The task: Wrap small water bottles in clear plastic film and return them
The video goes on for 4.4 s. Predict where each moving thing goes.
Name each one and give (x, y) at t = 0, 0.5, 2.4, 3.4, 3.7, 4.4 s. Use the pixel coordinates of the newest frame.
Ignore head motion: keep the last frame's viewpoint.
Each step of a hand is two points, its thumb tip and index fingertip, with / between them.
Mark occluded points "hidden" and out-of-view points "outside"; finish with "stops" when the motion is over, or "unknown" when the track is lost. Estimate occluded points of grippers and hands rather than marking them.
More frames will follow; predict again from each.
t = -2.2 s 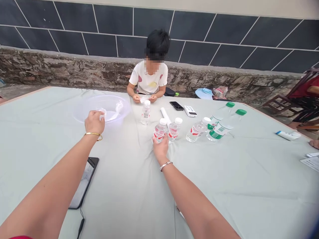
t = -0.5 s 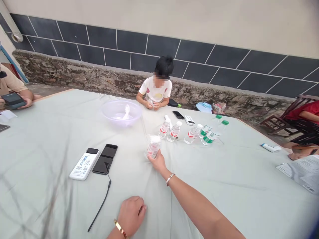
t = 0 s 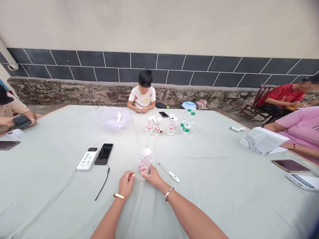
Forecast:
small red-label water bottle: (145, 163) (146, 168) (151, 166) (143, 176) (143, 177) (132, 178)
white utility knife: (169, 173) (169, 173) (183, 168) (181, 173) stops
clear plastic film sheet: (145, 163) (145, 166) (154, 169) (148, 180) (146, 183) (144, 176)
left hand: (133, 173)/(134, 175) (140, 170)/(142, 175) (151, 166)/(148, 172) (141, 177)/(140, 168) (144, 178)/(144, 170) (136, 176)/(129, 172)
right hand: (142, 173)/(142, 166) (143, 168)/(149, 176) (190, 170)/(186, 173) (162, 177)/(159, 172) (153, 180)/(148, 181) (155, 172)/(152, 166)

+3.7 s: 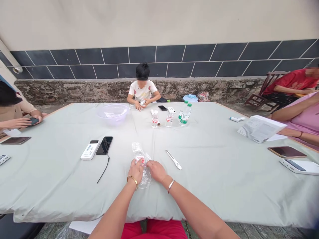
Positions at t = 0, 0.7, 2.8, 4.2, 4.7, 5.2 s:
small red-label water bottle: (141, 165) (131, 165) (156, 149) (159, 139) stops
clear plastic film sheet: (143, 169) (142, 164) (127, 166) (136, 167) (138, 152) (136, 161)
left hand: (142, 165)/(142, 159) (134, 164)/(128, 160) (108, 180)/(110, 175) (133, 156)/(131, 159) (136, 146)/(135, 150) (138, 156)/(135, 160)
right hand: (150, 167)/(146, 168) (152, 160)/(150, 156) (155, 152)/(161, 143) (143, 168)/(138, 166) (149, 155)/(148, 153) (153, 145)/(158, 143)

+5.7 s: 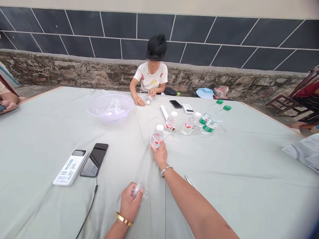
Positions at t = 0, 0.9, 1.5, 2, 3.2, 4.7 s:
small red-label water bottle: (149, 99) (149, 99) (149, 99) (149, 99) (149, 99) (145, 115)
small red-label water bottle: (157, 137) (160, 115) stops
clear plastic film sheet: (140, 193) (142, 197) (133, 178) (119, 129) (109, 112) hidden
left hand: (142, 188)/(138, 195) (142, 194)/(140, 200) (133, 174)/(132, 174) (122, 126)/(116, 125) (124, 191)/(123, 196) (126, 198)/(126, 201)
right hand: (152, 144)/(158, 139) (156, 120)/(166, 122) (149, 163)/(150, 154) (149, 163)/(150, 154) (149, 161)/(149, 153) (144, 122)/(151, 119)

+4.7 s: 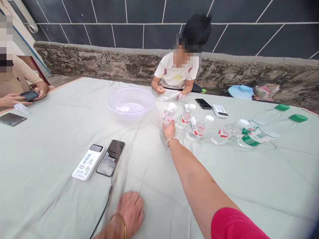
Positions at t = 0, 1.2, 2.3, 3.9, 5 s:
small red-label water bottle: (168, 116) outside outside outside outside
white utility knife: (228, 221) (228, 221) outside outside outside
clear plastic film sheet: (168, 116) outside outside outside outside
left hand: (139, 205)/(139, 209) (173, 228)/(165, 215) (175, 229)/(166, 220) (146, 208)/(143, 191) (143, 208)/(145, 210)
right hand: (164, 122)/(172, 120) outside/(171, 229) outside (204, 229)/(195, 229) (163, 215)/(175, 199)

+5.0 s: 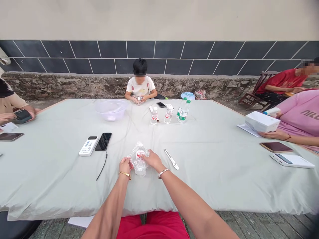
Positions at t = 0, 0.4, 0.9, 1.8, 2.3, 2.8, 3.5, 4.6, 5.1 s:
small red-label water bottle: (141, 159) (141, 159) (141, 160) (155, 153) (158, 142) stops
clear plastic film sheet: (138, 161) (135, 161) (130, 155) (124, 160) (113, 153) (123, 159) (139, 168) (133, 177) (138, 182)
left hand: (129, 157)/(130, 159) (123, 158)/(124, 159) (119, 159)/(120, 159) (105, 166)/(108, 166) (113, 168)/(110, 162) (130, 179)/(130, 178) (130, 176)/(129, 180) (127, 166)/(124, 168) (136, 174)/(131, 181)
right hand: (139, 154)/(146, 151) (138, 157)/(143, 151) (140, 158)/(139, 154) (156, 151)/(164, 145) (157, 147)/(164, 139) (114, 177)/(110, 166) (140, 178)/(132, 174) (134, 191)/(134, 191) (138, 187)/(134, 184)

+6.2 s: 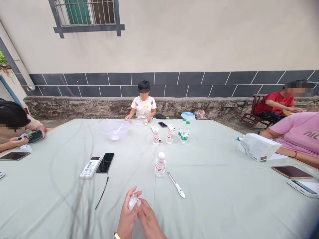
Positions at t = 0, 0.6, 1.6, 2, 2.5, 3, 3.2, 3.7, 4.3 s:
clear plastic film sheet: (133, 202) (125, 201) (131, 207) (131, 208) (131, 208) (131, 208) (131, 209) (129, 211) (128, 212)
left hand: (140, 199)/(136, 189) (131, 193)/(129, 197) (133, 191)/(133, 196) (135, 193)/(133, 199) (134, 194)/(132, 199) (135, 195)/(133, 200) (135, 195)/(133, 200) (135, 196)/(132, 201) (132, 199)/(129, 201)
right hand: (137, 204)/(129, 201) (137, 207)/(132, 212) (151, 191)/(149, 196) (151, 191)/(149, 196) (151, 191)/(148, 196) (151, 191)/(149, 196) (151, 191)/(149, 196) (151, 194)/(148, 198) (150, 195)/(147, 197)

